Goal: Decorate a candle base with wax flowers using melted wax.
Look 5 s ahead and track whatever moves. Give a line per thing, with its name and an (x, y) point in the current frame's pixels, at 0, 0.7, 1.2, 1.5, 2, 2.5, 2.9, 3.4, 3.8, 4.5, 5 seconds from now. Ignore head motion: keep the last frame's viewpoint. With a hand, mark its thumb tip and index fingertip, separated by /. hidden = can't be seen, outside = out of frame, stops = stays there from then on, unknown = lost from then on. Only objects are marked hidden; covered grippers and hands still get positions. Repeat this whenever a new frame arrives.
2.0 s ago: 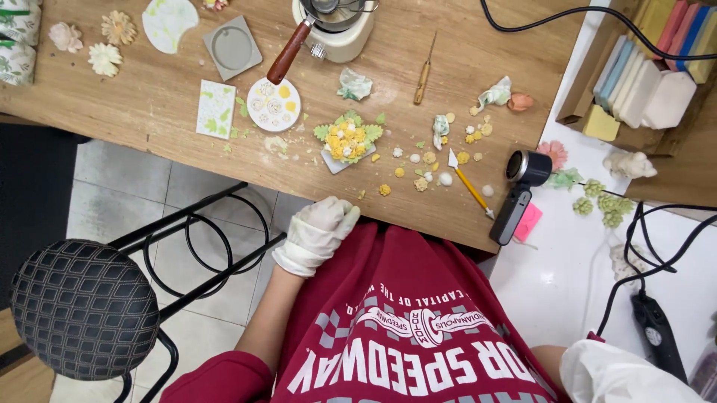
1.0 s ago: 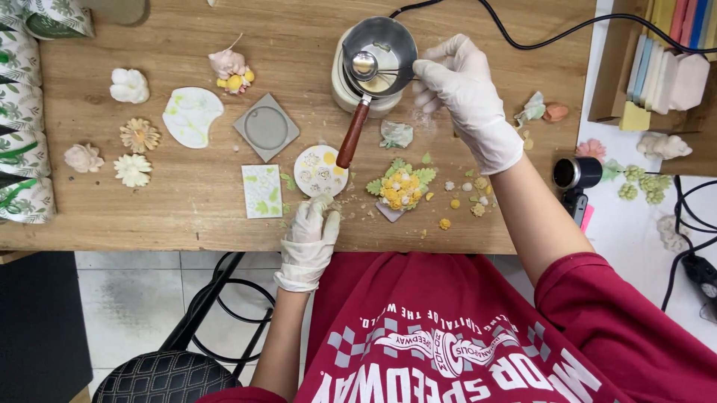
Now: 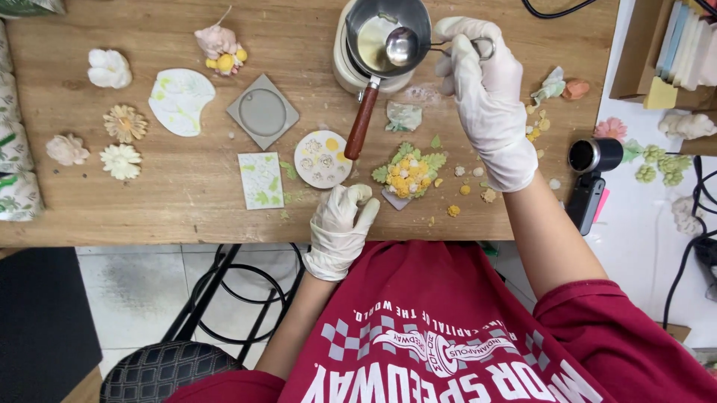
metal spoon with wire handle: (426, 47) (487, 150) (472, 165) (462, 168) (462, 105) (420, 45) (414, 57) (458, 145) (448, 170) (435, 181) (436, 185)
left hand: (374, 202)/(365, 193) (421, 187)/(403, 167) (423, 182)/(402, 166) (426, 181)/(402, 164) (418, 186)/(412, 178) (416, 187)/(412, 182) (417, 186)/(412, 181) (420, 187)/(413, 181) (421, 190)/(413, 183) (415, 192)/(409, 190) (415, 191)/(411, 193)
right hand: (462, 40)/(448, 34) (530, 144)/(517, 140) (504, 162)/(493, 156) (497, 168)/(488, 161) (510, 106)/(501, 99) (454, 33)/(449, 35) (440, 59)/(430, 54) (499, 142)/(492, 138) (478, 183)/(472, 170) (462, 203)/(456, 191) (460, 211)/(455, 200)

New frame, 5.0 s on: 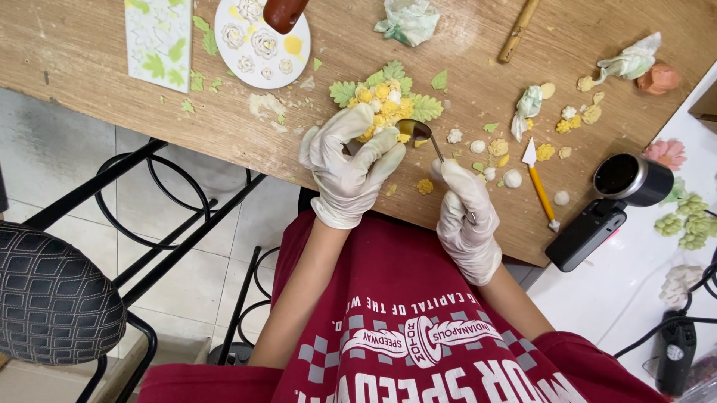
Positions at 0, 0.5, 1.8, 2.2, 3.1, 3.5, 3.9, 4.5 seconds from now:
metal spoon with wire handle: (432, 141) (435, 139) (641, 78) hidden hidden hidden hidden outside
yellow flower-decorated candle: (384, 105) (384, 105) (385, 107) (383, 103) (390, 90) (390, 94) (386, 96) (387, 101)
left hand: (400, 139)/(393, 139) (412, 136)/(378, 126) (421, 131)/(359, 81) (403, 129)/(350, 51) (413, 122)/(376, 46) (412, 130)/(377, 56) (412, 130)/(354, 41) (414, 133)/(353, 46)
right hand: (450, 190)/(450, 172) (450, 188)/(454, 177) (680, 154)/(686, 115) (651, 83)/(655, 54) outside outside outside (684, 2)/outside

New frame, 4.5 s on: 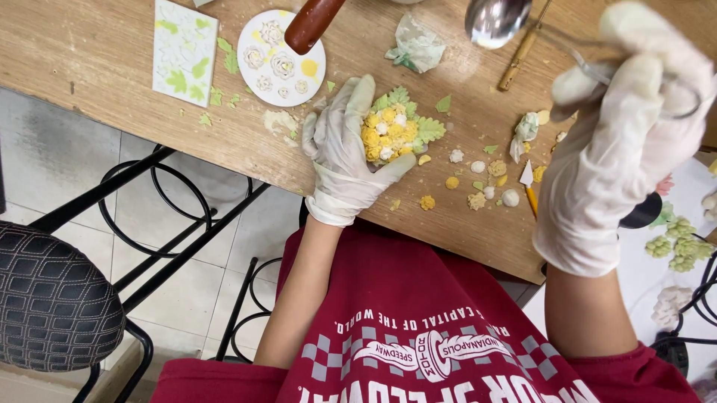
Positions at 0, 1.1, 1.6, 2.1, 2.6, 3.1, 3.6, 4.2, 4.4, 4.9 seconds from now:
metal spoon with wire handle: (555, 43) (461, 156) hidden hidden hidden outside stops
yellow flower-decorated candle: (392, 131) (394, 131) (392, 126) (392, 126) (392, 126) (392, 126) (392, 126) (395, 153) (393, 157) (380, 161)
small green wax leaf: hidden hidden hidden hidden hidden (407, 132) (467, 106) (451, 116) (446, 119) (434, 126)
left hand: (415, 159)/(362, 79) (406, 152)/(381, 85) (371, 102)/(358, 57) (387, 77)/(371, 70) (384, 84)/(379, 73) (401, 165)/(394, 149) (368, 162)/(337, 131) (379, 168)/(364, 151) (378, 169)/(362, 143) (393, 174)/(359, 135)
right hand: (654, 62)/(618, 50) (504, 178)/(499, 167) outside unknown

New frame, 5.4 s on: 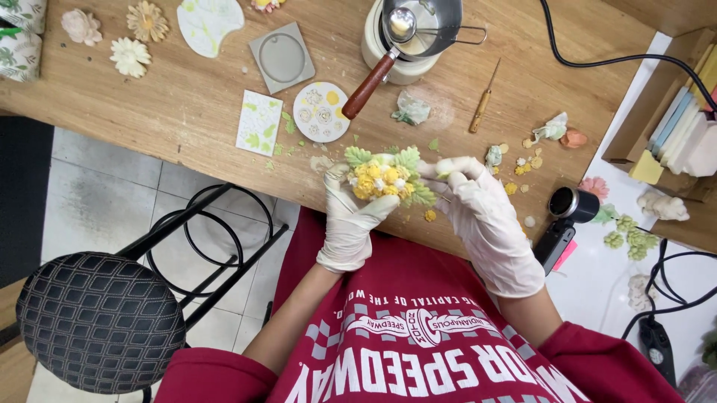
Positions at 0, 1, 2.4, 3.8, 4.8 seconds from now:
yellow flower-decorated candle: (384, 179) (297, 128) (313, 119) (319, 132) (332, 127)
small green wax leaf: (441, 176) (414, 37) (347, 93) (344, 130) (388, 133)
left hand: (393, 200)/(358, 163) (345, 195)/(335, 146) (363, 187)/(361, 135) (367, 186)/(357, 137) (369, 179)/(356, 137)
right hand: (460, 180)/(442, 168) (425, 39)/(418, 29) (369, 110)/(391, 80) (370, 153)/(361, 122) (377, 121)/(372, 85)

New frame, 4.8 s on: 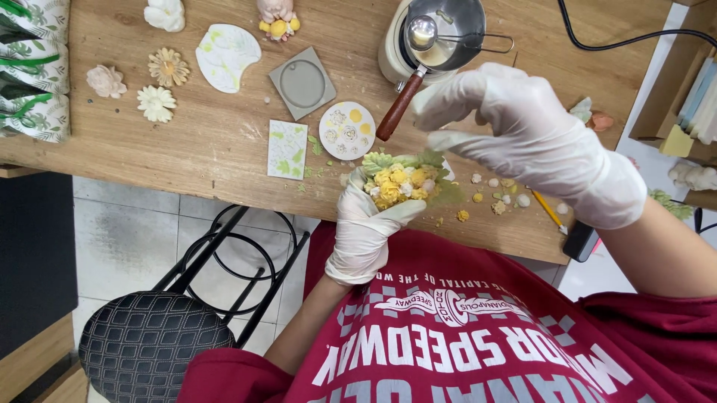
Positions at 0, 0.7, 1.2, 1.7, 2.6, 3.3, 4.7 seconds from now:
metal pot with wooden handle: (440, 34) (440, 34) (440, 34) (440, 34) (440, 34) (434, 22) (494, 23)
yellow flower-decorated candle: (403, 182) (404, 181) (434, 197) (408, 205) (346, 236) (327, 216) (403, 192)
small green wax leaf: (431, 158) (426, 154) (453, 166) (418, 181) (349, 210) (335, 189) (419, 169)
left hand: (419, 206)/(398, 166) (408, 209)/(390, 164) (381, 184)/(408, 157) (363, 198)/(392, 176) (299, 240)/(325, 214) (283, 210)/(312, 188) (368, 176)/(387, 163)
right hand: (431, 158)/(425, 125) (434, 141)/(426, 110) (605, 131)/(568, 115) (456, 152)/(440, 142) (448, 110)/(406, 93) (400, 87)/(392, 86) (516, 141)/(509, 135)

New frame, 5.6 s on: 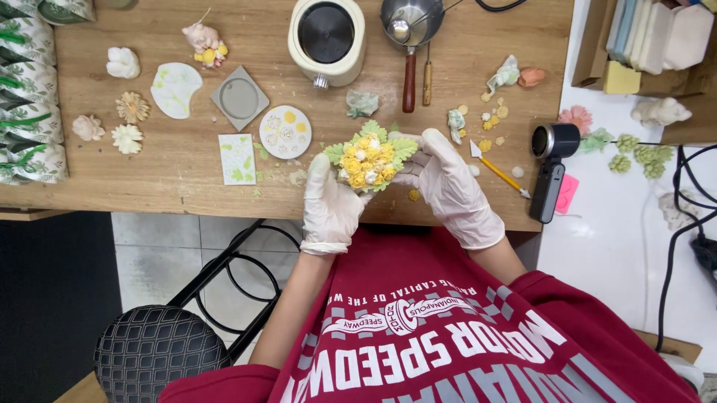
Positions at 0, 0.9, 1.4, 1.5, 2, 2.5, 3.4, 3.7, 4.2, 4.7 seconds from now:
yellow flower-decorated candle: (369, 160) (385, 150) (394, 145) (393, 144) (402, 143) stops
small green wax leaf: (372, 130) (385, 119) (397, 112) (396, 112) (406, 112) (401, 114) (410, 115) stops
small white wax flower bud: (474, 170) (474, 170) hidden hidden hidden hidden (438, 141) (429, 152) stops
left hand: (318, 158)/(344, 136) (345, 141)/(373, 119) (360, 137)/(376, 115) (361, 135)/(379, 115) (371, 133)/(389, 117) (364, 134)/(383, 119) (370, 140)/(389, 125) stops
right hand: (435, 134)/(395, 136) (519, 172)/(520, 164) (444, 165)/(450, 147) (445, 166)/(451, 149) (460, 164)/(465, 148) (457, 165)/(465, 154) (437, 158)/(448, 132) (426, 164)/(441, 130) (436, 161)/(452, 122) (429, 158)/(445, 127)

